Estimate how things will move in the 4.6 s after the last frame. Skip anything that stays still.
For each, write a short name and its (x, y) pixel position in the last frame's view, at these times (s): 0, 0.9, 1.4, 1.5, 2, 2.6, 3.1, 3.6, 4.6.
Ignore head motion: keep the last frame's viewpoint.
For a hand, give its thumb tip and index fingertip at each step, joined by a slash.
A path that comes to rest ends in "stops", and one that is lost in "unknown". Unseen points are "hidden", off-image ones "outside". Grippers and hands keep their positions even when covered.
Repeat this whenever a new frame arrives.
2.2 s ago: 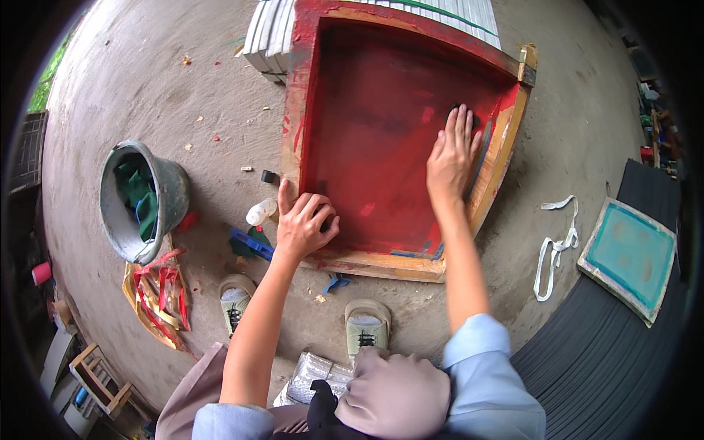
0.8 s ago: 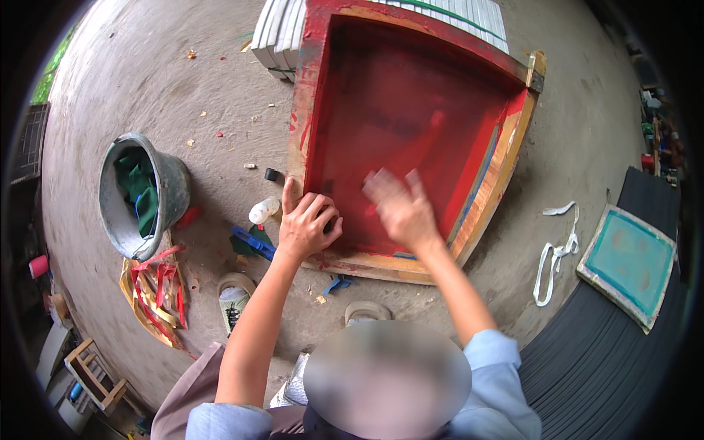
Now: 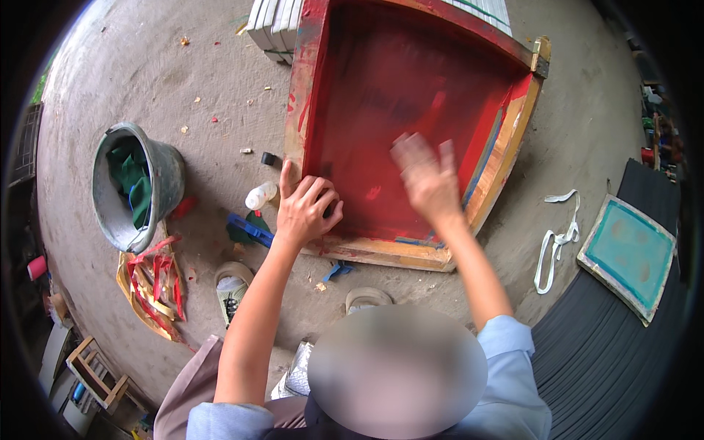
small black cloth scrap: hidden (393, 136) (369, 188) (364, 198) (363, 185) (361, 168) (424, 161) (365, 198) (447, 124)
right hand: (410, 173)/(402, 146) (393, 178)/(386, 147) (370, 214)/(354, 197) (389, 205)/(367, 190) (434, 156)/(430, 126) (367, 191)/(364, 162) (439, 159)/(449, 151) (380, 190)/(376, 185) (443, 137)/(438, 129)

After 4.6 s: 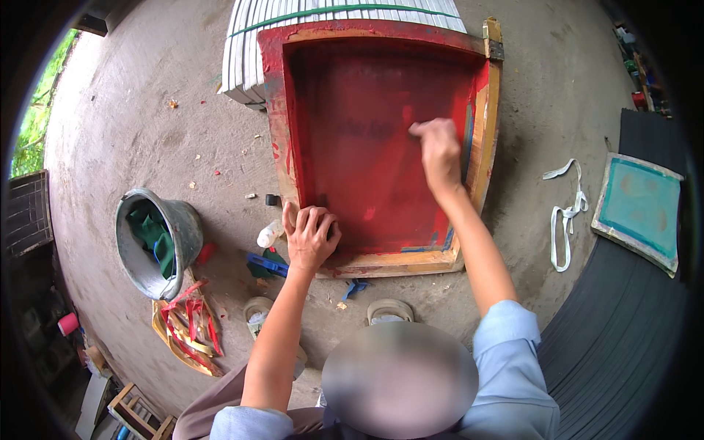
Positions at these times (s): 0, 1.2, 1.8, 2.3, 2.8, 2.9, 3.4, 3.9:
small black cloth scrap: (417, 132) (378, 201) (420, 149) (420, 110) (378, 163) (412, 114) (387, 199) (367, 281)
right hand: (417, 145)/(410, 140) (386, 197)/(384, 196) (429, 166)/(421, 142) (429, 126)/(432, 97) (382, 191)/(378, 159) (397, 149)/(402, 119) (398, 203)/(389, 196) (377, 274)/(382, 260)

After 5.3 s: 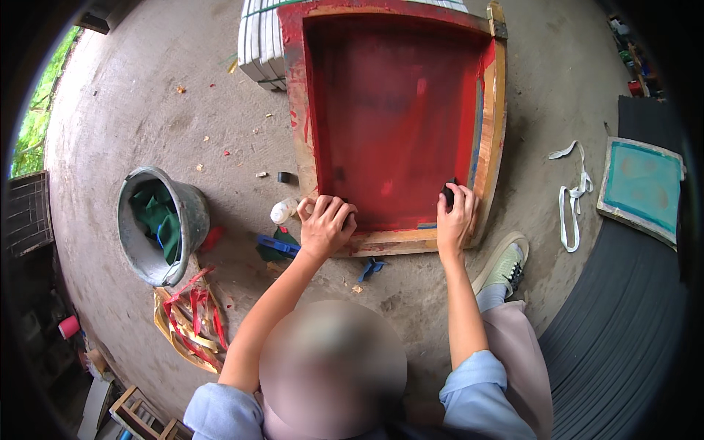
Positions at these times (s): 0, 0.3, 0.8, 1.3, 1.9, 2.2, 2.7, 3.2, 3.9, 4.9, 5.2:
small black cloth scrap: (449, 194) (447, 189) (444, 215) (444, 217) (446, 217) (448, 216) (437, 209) (425, 200) (413, 195) (411, 187) (411, 199)
right hand: (444, 195)/(450, 187) (444, 193)/(446, 188) (440, 214)/(435, 212) (449, 220)/(443, 216) (390, 227)/(389, 224) (450, 225)/(448, 220) (459, 186)/(454, 182) (427, 200)/(425, 202) (427, 197)/(428, 187) (402, 215)/(403, 192) (407, 211)/(410, 196)

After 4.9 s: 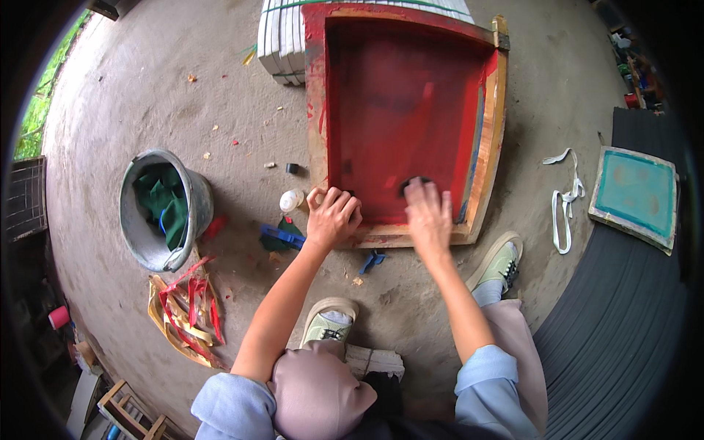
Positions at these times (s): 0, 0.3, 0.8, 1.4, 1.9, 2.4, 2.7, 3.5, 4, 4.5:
small black cloth scrap: (412, 186) (412, 197) (404, 156) (411, 176) (433, 198) (544, 315) (506, 251) (432, 122) (382, 174) (441, 117)
left hand: (354, 206)/(353, 207) (355, 206)/(354, 207) (354, 207)/(353, 207) (356, 210)/(355, 209) (370, 207)/(371, 191) (527, 325)/(526, 290) (461, 256)/(453, 236) (355, 218)/(352, 214) stops
right hand: (402, 212)/(405, 190) (408, 208)/(412, 194) (403, 165)/(404, 167) (411, 176)/(413, 179) (441, 195)/(447, 192) (546, 318)/(555, 300) (510, 246)/(515, 238) (436, 126)/(435, 120) (399, 194)/(382, 171) (417, 156)/(414, 129)

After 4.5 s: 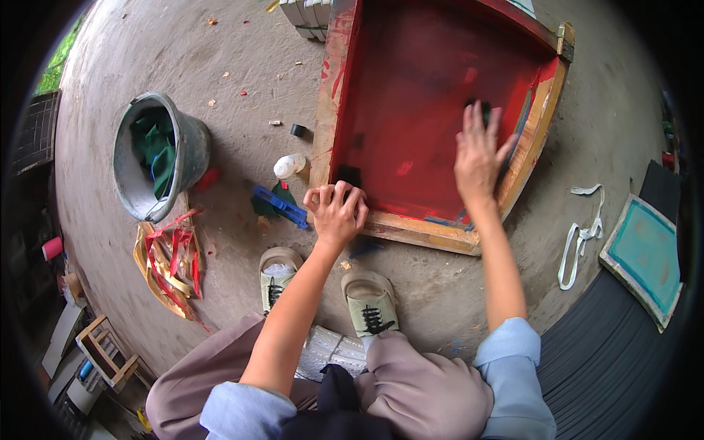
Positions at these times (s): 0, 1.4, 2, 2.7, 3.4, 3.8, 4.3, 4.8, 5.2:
small black cloth scrap: (479, 110) (383, 165) (424, 164) (422, 159) hidden hidden (434, 130) (410, 134) (390, 138)
small white plastic bottle: (290, 166) (301, 175) (403, 169) (294, 170) stops
left hand: (359, 202)/(357, 198) (317, 181)/(300, 159) (394, 182)/(394, 159) (308, 169)/(289, 155) (351, 181)/(352, 159) stops
right hand: (442, 146)/(445, 115) (382, 163)/(383, 151) (435, 165)/(429, 152) (427, 161)/(422, 150) (433, 149)/(441, 120) (420, 162)/(423, 134) (437, 165)/(428, 140) (426, 141)/(427, 114) (405, 153)/(396, 126)

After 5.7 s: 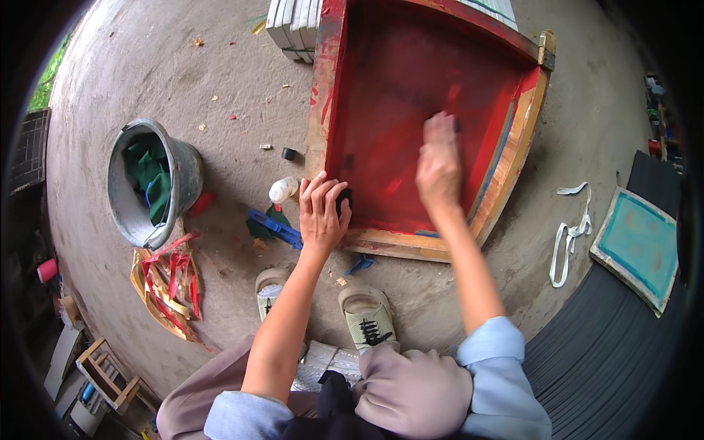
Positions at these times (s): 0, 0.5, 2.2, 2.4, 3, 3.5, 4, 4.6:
small black cloth scrap: (445, 123) (372, 164) (430, 195) (432, 193) (435, 190) (435, 190) (435, 190) hidden
dark green cloth scrap: (344, 200) (344, 200) (344, 200) (344, 200) (344, 204) (468, 121) (483, 91) (382, 132)
right hand: (421, 153)/(422, 125) (388, 181)/(378, 157) (431, 206)/(422, 179) (408, 205)/(394, 184) (362, 195)/(366, 187) (451, 133)/(478, 115) (423, 138)/(434, 106) (405, 153)/(396, 124)

